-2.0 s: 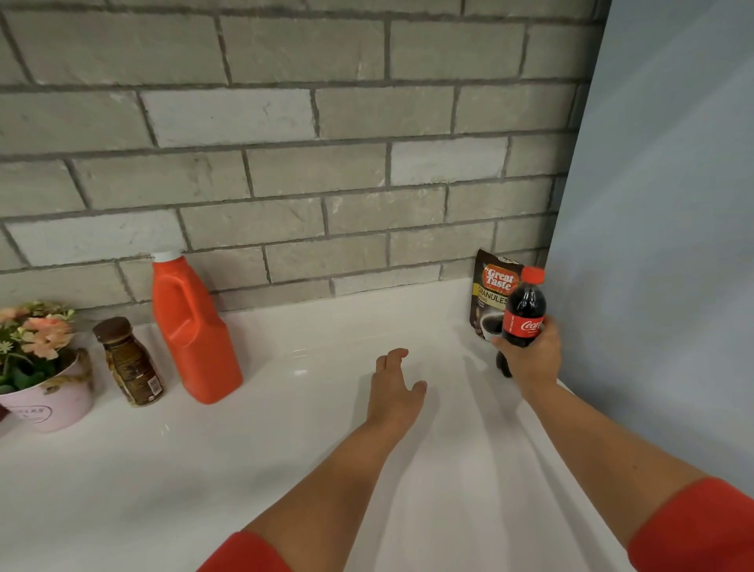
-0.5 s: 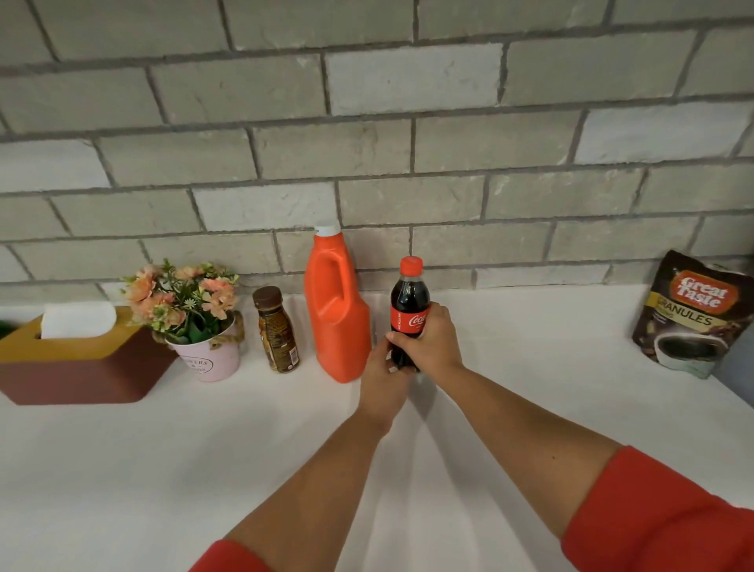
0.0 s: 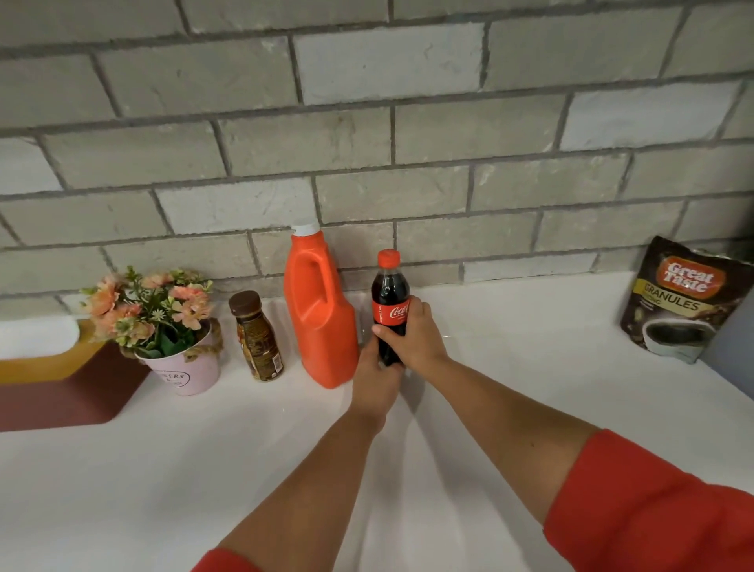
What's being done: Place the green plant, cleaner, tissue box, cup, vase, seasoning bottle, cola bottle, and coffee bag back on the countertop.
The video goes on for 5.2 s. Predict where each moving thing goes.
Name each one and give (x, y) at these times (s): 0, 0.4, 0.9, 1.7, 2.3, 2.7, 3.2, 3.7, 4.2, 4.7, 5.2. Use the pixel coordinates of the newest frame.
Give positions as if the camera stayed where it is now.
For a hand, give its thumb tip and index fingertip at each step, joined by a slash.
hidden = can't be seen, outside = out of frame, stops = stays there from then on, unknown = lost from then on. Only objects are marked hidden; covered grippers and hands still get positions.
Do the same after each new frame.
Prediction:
brown Great Taste coffee bag: (682, 302) (682, 302) (682, 302) (671, 302) (561, 331) (407, 388) (54, 536) outside outside outside outside
left hand: (397, 366)/(393, 325) (405, 378)/(393, 357) (528, 371)/(533, 351) (543, 364)/(548, 344) (501, 381)/(496, 355) (363, 409)/(340, 375) outside outside outside outside outside
right hand: (374, 324)/(401, 298) (421, 306)/(441, 288) (651, 306)/(664, 290) (704, 286)/(729, 279) (609, 285)/(599, 279) (429, 332)/(423, 323) (16, 483)/(37, 461) outside outside outside outside

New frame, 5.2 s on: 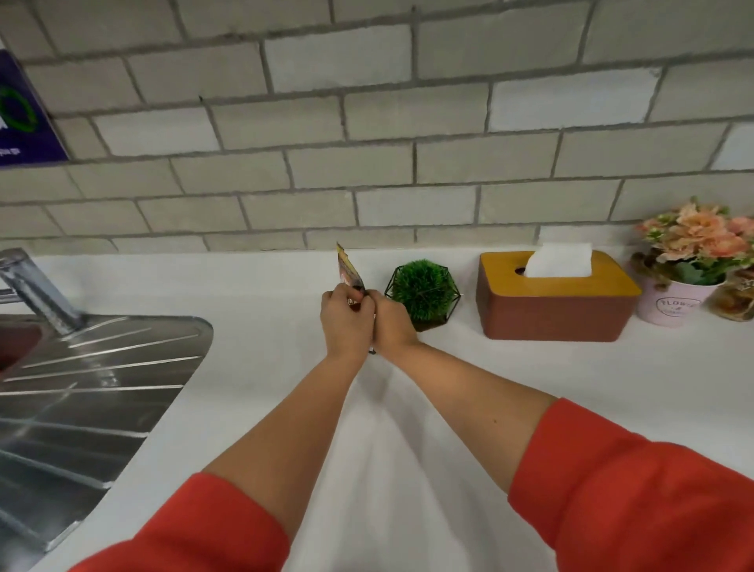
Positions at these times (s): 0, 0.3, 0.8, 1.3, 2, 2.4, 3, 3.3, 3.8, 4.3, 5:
brown Great Taste coffee bag: (355, 296) (354, 287) (353, 274) stops
left hand: (364, 298)/(362, 299) (355, 310)/(354, 299) (362, 305)/(352, 288) (370, 308)/(366, 297) (565, 356)/(566, 336) outside outside outside outside outside outside
right hand: (360, 315)/(358, 309) (376, 296)/(369, 291) (372, 298)/(363, 280) (392, 288)/(383, 276) (610, 346)/(599, 339) outside outside outside outside outside outside

